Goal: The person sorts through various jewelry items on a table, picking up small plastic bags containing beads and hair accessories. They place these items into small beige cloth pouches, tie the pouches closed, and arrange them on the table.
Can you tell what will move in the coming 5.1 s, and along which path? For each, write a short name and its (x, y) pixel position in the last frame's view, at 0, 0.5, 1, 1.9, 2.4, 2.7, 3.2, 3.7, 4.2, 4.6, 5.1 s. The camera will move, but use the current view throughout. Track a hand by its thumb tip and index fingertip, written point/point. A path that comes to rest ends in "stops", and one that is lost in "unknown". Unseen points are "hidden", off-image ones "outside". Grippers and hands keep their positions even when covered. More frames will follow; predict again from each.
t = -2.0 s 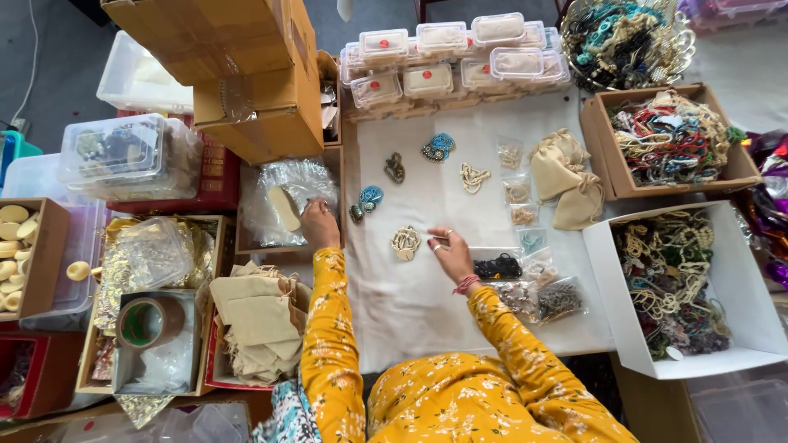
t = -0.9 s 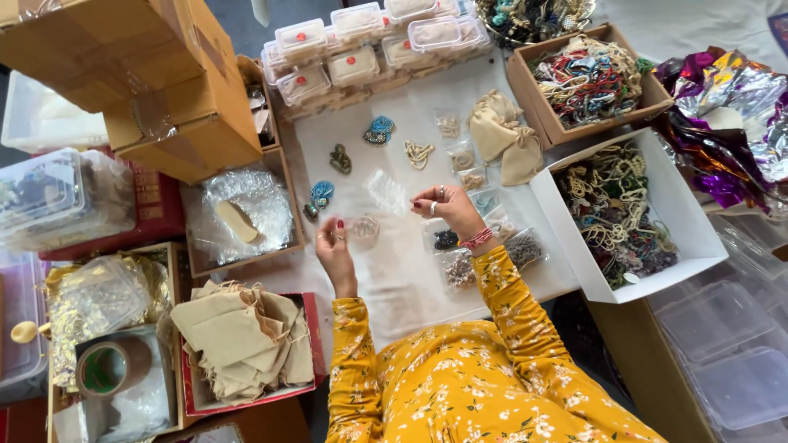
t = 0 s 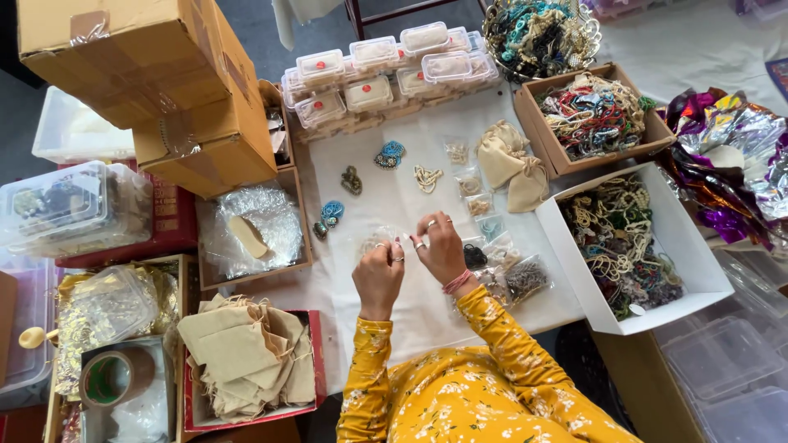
clear plastic bag: (396, 239) (396, 242) (391, 239) (374, 236) (371, 237) (375, 244) (389, 257) (401, 258) stops
blue and silver bead necklace: (389, 155) (389, 155) (389, 155) (389, 155) (393, 202) (406, 191) (409, 246) (401, 268) (389, 262) (390, 265) (382, 274)
left hand: (395, 242)/(392, 255) (402, 246)/(399, 245) (423, 259)/(415, 255) (395, 244)/(340, 217) (396, 247)/(339, 217) (402, 253)/(347, 221) (413, 276)/(390, 232) (369, 246)/(357, 234) (371, 262)/(388, 251) (371, 266)/(389, 252) (335, 262)/(394, 251)
right hand: (413, 235)/(420, 233) (407, 254)/(396, 250) (410, 241)/(382, 246) (406, 143)/(412, 131) (400, 208)/(390, 203) (412, 198)/(407, 184) (410, 250)/(400, 243) (416, 255)/(399, 254) (401, 259)/(397, 245) (402, 265)/(405, 253) (407, 273)/(395, 277)

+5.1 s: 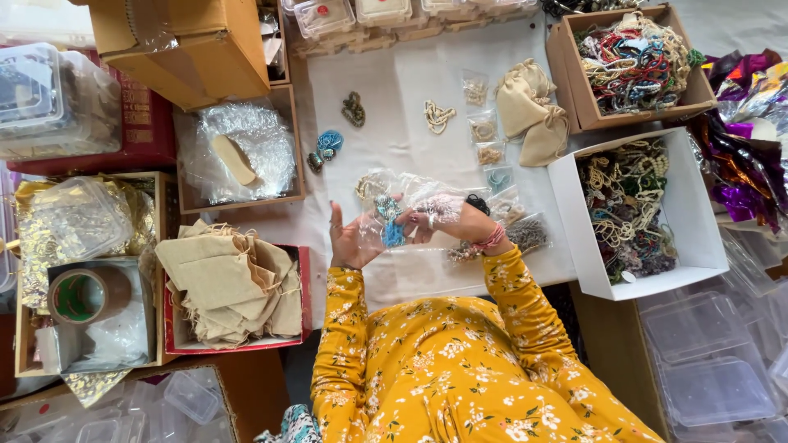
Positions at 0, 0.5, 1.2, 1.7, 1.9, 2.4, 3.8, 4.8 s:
clear plastic bag: (409, 209) (402, 203) (409, 205) (382, 203) (388, 196) (390, 198) (395, 176) (400, 178)
blue and silver bead necklace: (389, 221) (375, 209) (380, 213) (363, 205) (373, 203) (386, 210) (396, 204) (412, 201)
left hand: (334, 201)/(398, 195) (355, 195)/(397, 183) (364, 197)/(401, 183) (362, 195)/(359, 181) (369, 193)/(366, 178) (357, 196)/(357, 184) (358, 192)/(356, 173) (381, 205)/(376, 183)
right hand: (413, 221)/(399, 224) (420, 213)/(395, 190) (409, 231)/(387, 216) (413, 211)/(426, 169) (408, 206)/(404, 200) (408, 206)/(407, 198) (426, 187)/(418, 174) (436, 191)/(423, 177)

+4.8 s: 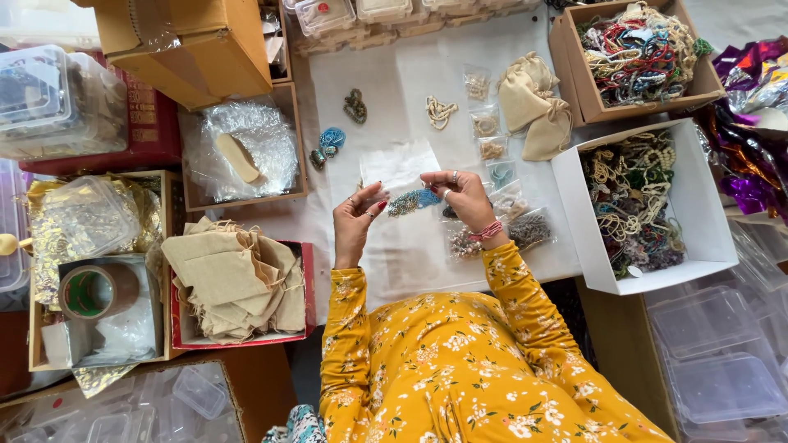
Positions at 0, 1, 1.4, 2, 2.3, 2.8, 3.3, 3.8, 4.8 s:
clear plastic bag: (401, 178) (411, 180) (407, 190) (405, 205) (407, 197) (408, 190) (400, 190) (408, 203) (448, 171)
blue and silver bead necklace: (414, 201) (414, 210) (411, 207) (405, 212) (407, 209) (414, 209) (406, 201) (410, 205) (452, 170)
left hand: (383, 205)/(378, 184) (392, 211)/(382, 176) (391, 205)/(382, 180) (390, 205)/(381, 208) (376, 198)/(364, 207) (365, 196)/(363, 190) (384, 203)/(378, 181) (386, 199)/(379, 199) (430, 179)/(420, 170)
right hand: (438, 191)/(424, 177) (438, 191)/(428, 173) (430, 192)/(424, 174) (433, 188)/(426, 176) (434, 183)/(436, 165) (441, 187)/(435, 179) (428, 199)/(421, 178) (432, 192)/(427, 187) (462, 170)/(478, 151)

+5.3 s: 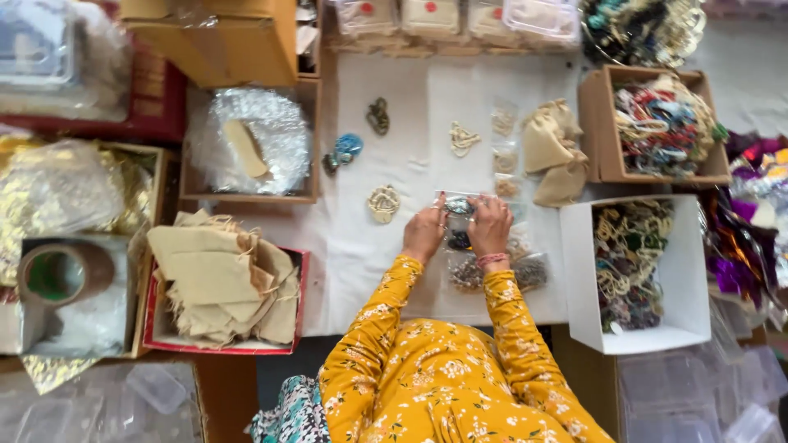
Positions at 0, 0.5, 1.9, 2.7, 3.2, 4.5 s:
clear plastic bag: hidden hidden (356, 192) (391, 273) (413, 282) (409, 289)
left hand: (446, 214)/(443, 194) (305, 156)/(298, 149) (343, 202)/(353, 204) (362, 240)/(365, 234) (356, 239)/(342, 232) (413, 267)/(403, 277)
right hand: (477, 214)/(475, 195) (475, 216)/(474, 198) (430, 253)/(443, 222) (439, 255)/(434, 248) (430, 266)/(427, 266) (405, 302)/(406, 282)

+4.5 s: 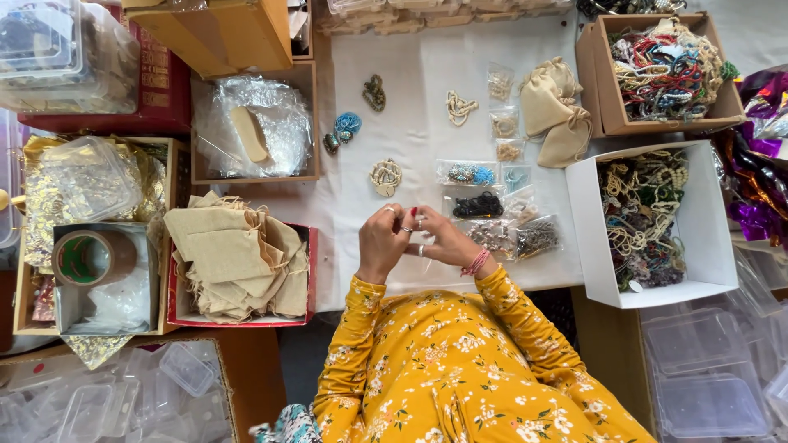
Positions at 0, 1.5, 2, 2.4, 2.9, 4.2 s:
clear plastic bag: (409, 234) (424, 207) (405, 193) (393, 181) (395, 193) (377, 200)
blue and dark bead necklace: (343, 129) (343, 129) (343, 129) (343, 129) (343, 129) (403, 132)
left hand: (411, 211)/(402, 222) (412, 215)/(403, 220) (409, 215)/(404, 215) (417, 222)/(412, 221) (422, 236)/(413, 202) (409, 222)/(354, 188)
right hand: (407, 248)/(406, 230) (432, 215)/(428, 200) (419, 220)/(418, 216) (418, 208)/(400, 196) (422, 188)/(389, 189) (391, 133)/(397, 113)

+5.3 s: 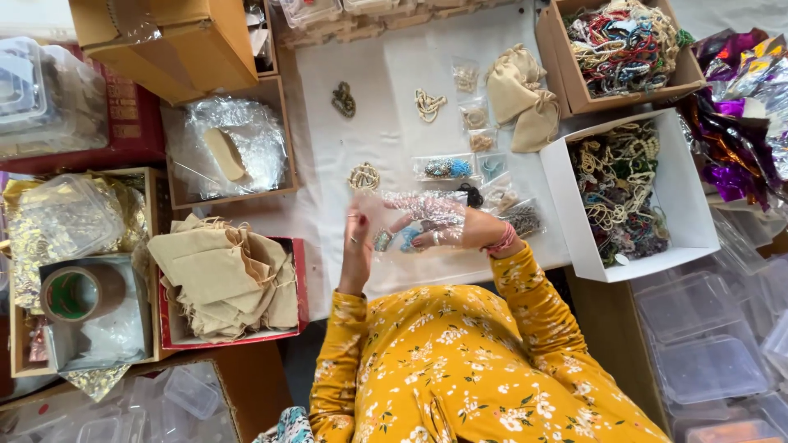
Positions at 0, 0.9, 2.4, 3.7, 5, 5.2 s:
clear plastic bag: (419, 220) (418, 222) (392, 186) (407, 212) (405, 221) (401, 220)
blue and dark bead necklace: (400, 237) (396, 232) (391, 217) (408, 240) (405, 237) (400, 236)
left hand: (369, 223)/(345, 192) (387, 222)/(410, 214) (370, 215)/(361, 208) (394, 222)/(382, 193) (373, 216)/(365, 224) (367, 215)/(358, 225)
right hand: (415, 248)/(387, 199) (422, 233)/(403, 217) (415, 220)/(410, 204) (444, 193)/(459, 184) (436, 196)/(431, 188) (424, 215)/(423, 192)

